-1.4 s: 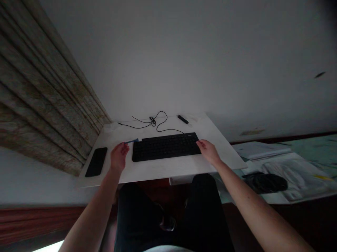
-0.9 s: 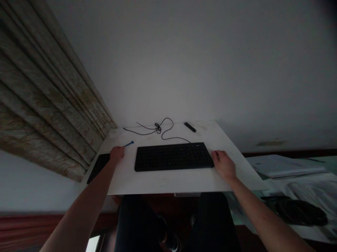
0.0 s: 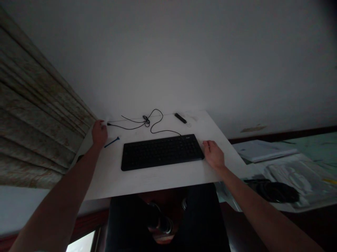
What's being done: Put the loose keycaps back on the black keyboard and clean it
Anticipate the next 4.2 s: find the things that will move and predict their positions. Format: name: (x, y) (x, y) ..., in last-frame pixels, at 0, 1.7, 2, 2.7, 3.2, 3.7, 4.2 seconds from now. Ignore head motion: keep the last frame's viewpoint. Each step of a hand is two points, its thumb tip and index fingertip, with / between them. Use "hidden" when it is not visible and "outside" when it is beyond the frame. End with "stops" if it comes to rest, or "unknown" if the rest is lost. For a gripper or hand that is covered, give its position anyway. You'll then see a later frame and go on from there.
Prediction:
white tissue: (106, 120) (184, 164) (137, 143) (131, 147) (134, 148) (124, 146) (123, 139)
left hand: (105, 127)/(104, 122) (124, 169)/(122, 157) (121, 171)/(121, 155) (119, 164)/(123, 160) stops
right hand: (204, 142)/(203, 146) (194, 156)/(185, 157) (140, 144)/(138, 141) (125, 153)/(131, 143) (132, 150)/(138, 143) (118, 153)/(124, 146) (132, 135)/(130, 131)

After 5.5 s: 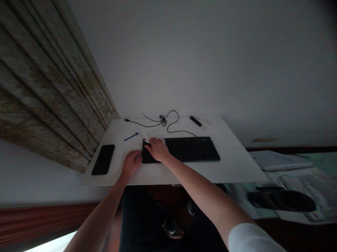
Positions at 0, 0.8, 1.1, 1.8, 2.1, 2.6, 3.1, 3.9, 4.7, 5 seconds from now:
white tissue: (151, 139) (182, 136) (194, 137) (203, 135) (205, 136) (204, 137) (203, 136) (192, 137) (172, 141) (192, 139)
right hand: (145, 146)/(149, 141) (176, 144)/(178, 139) (189, 142)/(190, 138) (195, 140)/(198, 137) (200, 141)/(203, 138) (200, 142)/(201, 142) (201, 140)/(203, 145) (188, 140)/(191, 146) (166, 148)/(166, 146) (188, 146)/(189, 139)

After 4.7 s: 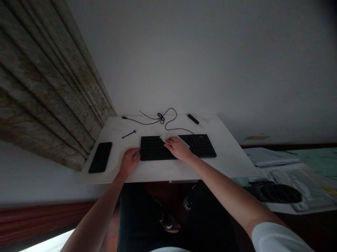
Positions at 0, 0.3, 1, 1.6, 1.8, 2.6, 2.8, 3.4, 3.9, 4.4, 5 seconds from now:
white tissue: (170, 139) (190, 136) (181, 138) (142, 138) (142, 139) (163, 136) (169, 137) (188, 135) (196, 135) (191, 136) (169, 138)
right hand: (164, 145)/(164, 143) (186, 143)/(186, 137) (167, 142)/(168, 137) (134, 146)/(135, 144) (135, 147)/(135, 144) (160, 145)/(159, 140) (167, 144)/(165, 140) (190, 141)/(186, 139) (196, 139)/(195, 143) (190, 138)/(191, 142) (167, 139)/(169, 144)

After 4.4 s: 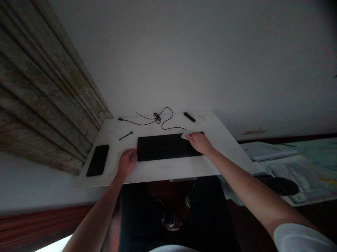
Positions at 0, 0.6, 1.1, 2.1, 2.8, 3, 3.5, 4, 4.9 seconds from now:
white tissue: (187, 134) (165, 137) (142, 139) (144, 140) (153, 139) (141, 142) (143, 143) (145, 142) (149, 140)
right hand: (186, 136)/(187, 140) (163, 139)/(165, 143) (138, 144)/(141, 146) (139, 152)/(140, 146) (146, 150)/(145, 144) (134, 155)/(133, 150) (136, 159)/(135, 153) (136, 158)/(137, 150) (142, 154)/(142, 147)

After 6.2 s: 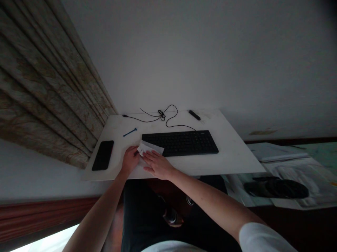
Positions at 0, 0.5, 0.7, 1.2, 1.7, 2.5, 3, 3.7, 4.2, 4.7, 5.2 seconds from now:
white tissue: (148, 148) (150, 146) (156, 140) (152, 145) (156, 141) (176, 135) (147, 136) (151, 136) (148, 139) (161, 137) (168, 138)
left hand: (138, 154)/(144, 151) (138, 154)/(143, 150) (137, 153)/(142, 148) (136, 153)/(143, 149) (137, 152)/(143, 148) (137, 153)/(142, 148) (136, 153)/(142, 148) (137, 153)/(143, 147) (137, 153)/(143, 148) (137, 152)/(142, 148) (148, 156)/(144, 143)
right hand: (143, 169)/(142, 159) (142, 164)/(141, 155) (150, 155)/(151, 146) (149, 162)/(147, 153) (149, 155)/(148, 147) (167, 146)/(168, 138) (141, 148)/(141, 143) (158, 140)/(152, 140) (150, 144)/(145, 142) (156, 145)/(156, 140) (171, 144)/(165, 140)

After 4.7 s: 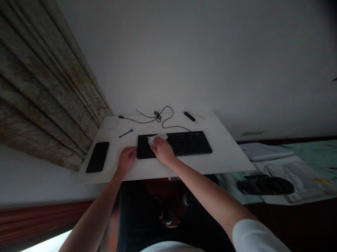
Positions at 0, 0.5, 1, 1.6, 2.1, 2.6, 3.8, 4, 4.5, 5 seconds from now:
white tissue: (156, 138) (164, 139) (144, 140) (164, 138) (160, 140) (175, 137) (147, 147) (148, 143) (147, 145) (148, 146)
left hand: (133, 153)/(138, 149) (144, 157)/(140, 144) stops
right hand: (151, 146)/(152, 141) (167, 145)/(160, 140) (141, 149)/(138, 143) (165, 147)/(162, 140) (163, 146)/(158, 141) (177, 145)/(173, 139) (152, 156)/(146, 150) (151, 149)/(146, 144) (153, 153)/(147, 147) (155, 157)/(147, 152)

